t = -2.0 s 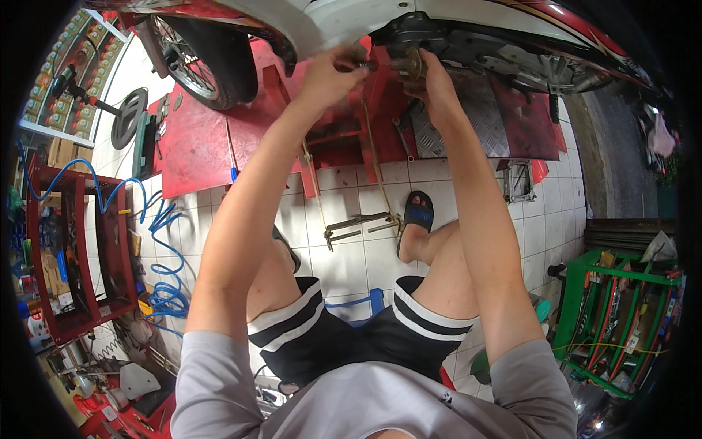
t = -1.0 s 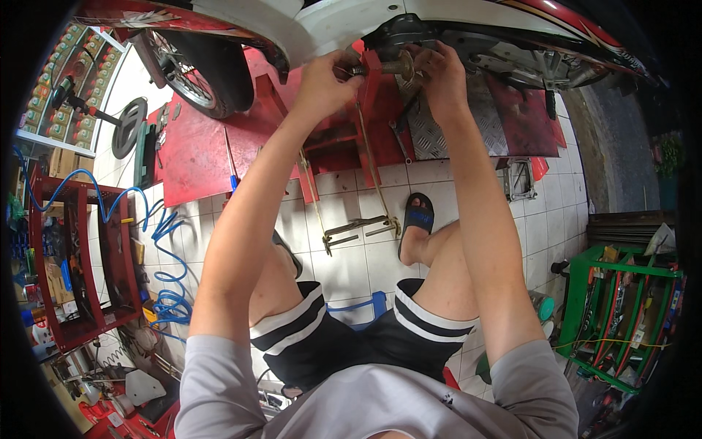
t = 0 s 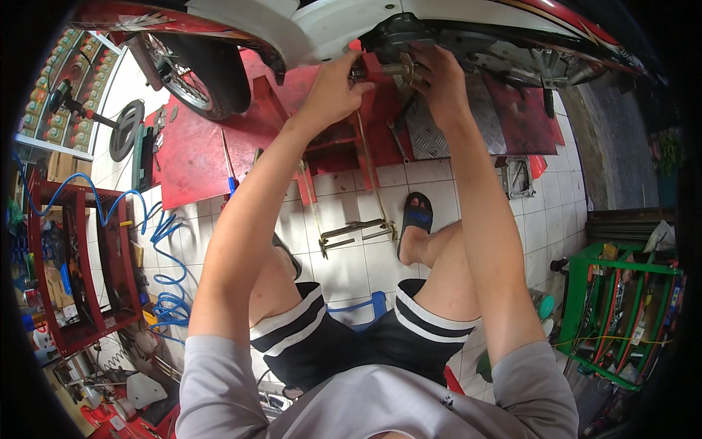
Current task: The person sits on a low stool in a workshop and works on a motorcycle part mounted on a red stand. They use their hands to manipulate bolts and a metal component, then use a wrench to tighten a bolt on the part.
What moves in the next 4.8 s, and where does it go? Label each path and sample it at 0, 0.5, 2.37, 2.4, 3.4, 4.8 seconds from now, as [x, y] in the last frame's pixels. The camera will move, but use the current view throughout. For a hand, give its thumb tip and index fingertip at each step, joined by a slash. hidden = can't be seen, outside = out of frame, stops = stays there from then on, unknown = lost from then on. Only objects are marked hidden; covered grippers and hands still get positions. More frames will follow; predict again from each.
left hand: [373, 85]/[365, 58] [375, 92]/[371, 59] [375, 81]/[363, 90] [376, 80]/[364, 90] [364, 70]/[358, 70] [366, 69]/[363, 69]
right hand: [436, 48]/[413, 51] [441, 51]/[412, 55] [442, 52]/[418, 53] [442, 51]/[417, 53] [438, 50]/[415, 52] [448, 42]/[427, 36]

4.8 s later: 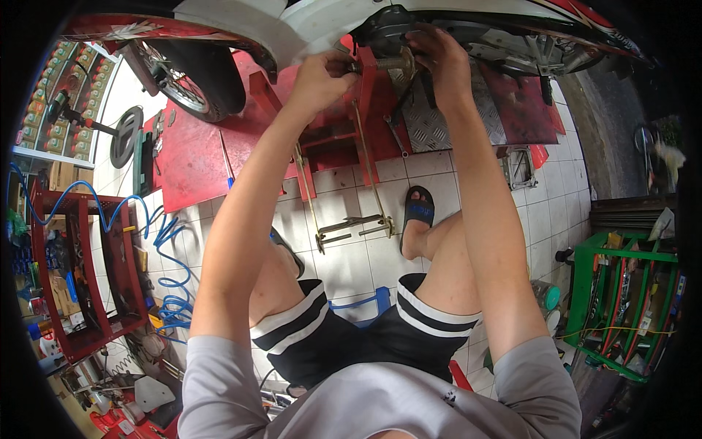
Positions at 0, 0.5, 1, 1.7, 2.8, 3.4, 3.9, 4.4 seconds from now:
left hand: [358, 64]/[355, 64] [358, 64]/[357, 67] [358, 69]/[354, 65] [371, 72]/[363, 54] stops
right hand: [439, 32]/[417, 28] [439, 36]/[417, 34] [429, 41]/[410, 44] [447, 35]/[430, 31] [440, 35]/[422, 33] [435, 35]/[419, 34] [444, 36]/[431, 30] [447, 35]/[431, 31]

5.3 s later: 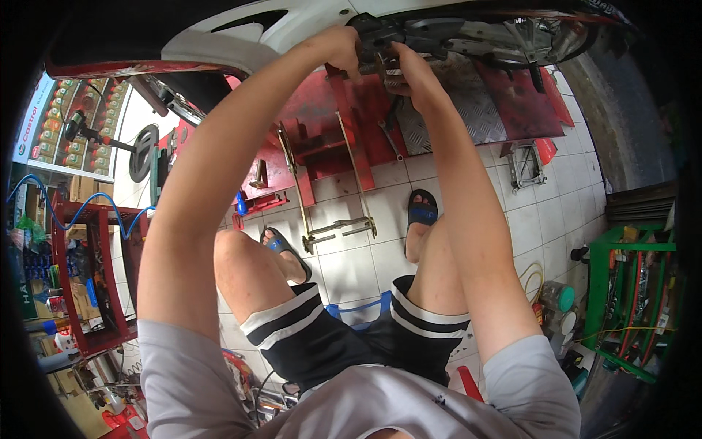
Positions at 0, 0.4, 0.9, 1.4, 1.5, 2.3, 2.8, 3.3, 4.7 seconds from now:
right hand: [394, 43]/[382, 54] [394, 48]/[384, 62] [384, 50]/[373, 62] [381, 51]/[368, 64] [382, 51]/[369, 64] [379, 51]/[367, 64] [381, 50]/[368, 63] [381, 49]/[368, 62] [374, 57]/[369, 60]

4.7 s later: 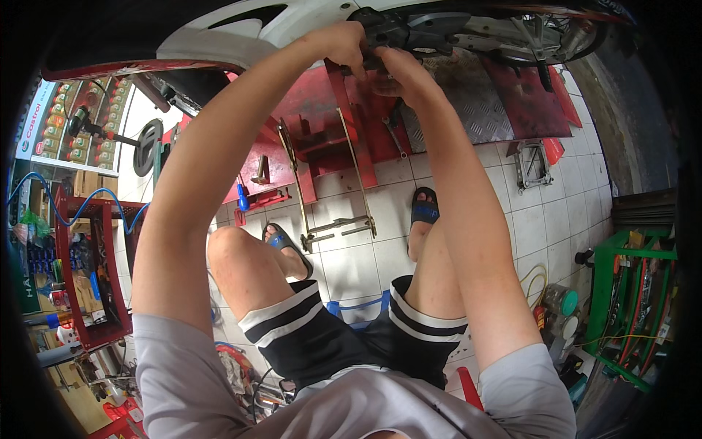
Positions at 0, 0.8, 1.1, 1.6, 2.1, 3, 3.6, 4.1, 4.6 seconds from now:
brass flanged sleeve: [376, 64] [381, 90] [251, 206] [255, 161] [236, 160] hidden hidden hidden hidden
left hand: [360, 71]/[354, 60] [345, 96]/[358, 72] [238, 200]/[241, 202] [260, 166]/[258, 173] [253, 176]/[251, 179] [417, 127]/[416, 115] [318, 184]/[322, 170] [267, 147]/[272, 134] [272, 137]/[275, 124]
right hand: [376, 51]/[371, 55] [424, 18]/[398, 31] [393, 43]/[386, 59] [371, 59]/[374, 66] [381, 56]/[387, 67] [408, 41]/[409, 48] [359, 119]/[365, 114] [308, 125]/[307, 123] [299, 122]/[298, 120]

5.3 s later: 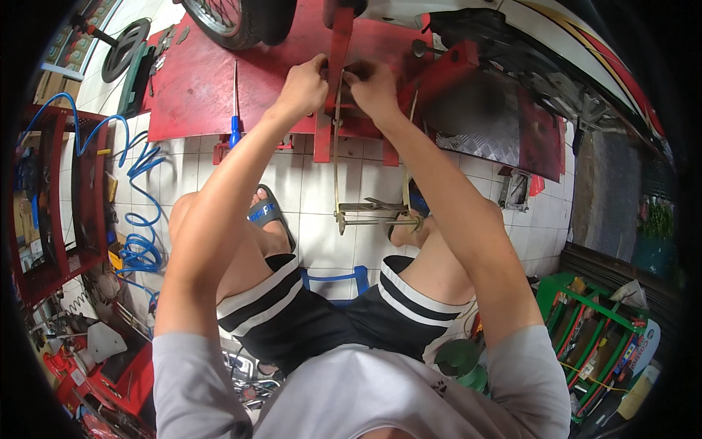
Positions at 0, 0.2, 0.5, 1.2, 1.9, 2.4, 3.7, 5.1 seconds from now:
left hand: [320, 75]/[327, 67] [320, 74]/[327, 67] [321, 74]/[323, 68] [321, 74]/[327, 68] [322, 72]/[327, 68] [320, 73]/[324, 80] [319, 80]/[328, 83] [319, 83]/[325, 88]
right hand: [343, 74]/[344, 72] [336, 85]/[343, 71] [332, 126]/[337, 116] [330, 152]/[329, 157] [332, 149]/[328, 156] [331, 153]/[328, 158] [328, 148]/[336, 117] [331, 112]/[336, 92]

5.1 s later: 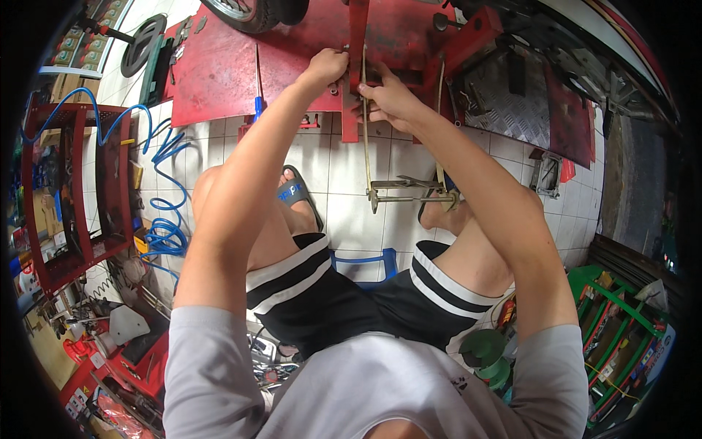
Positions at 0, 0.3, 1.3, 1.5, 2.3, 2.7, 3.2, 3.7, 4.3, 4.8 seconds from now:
left hand: [344, 59]/[351, 65] [347, 56]/[351, 67] [342, 40]/[349, 61] [342, 40]/[351, 59] [346, 55]/[351, 62] [347, 54]/[350, 60] [347, 57]/[350, 61] [347, 55]/[351, 61] [348, 56]/[353, 61] [345, 49]/[345, 59]

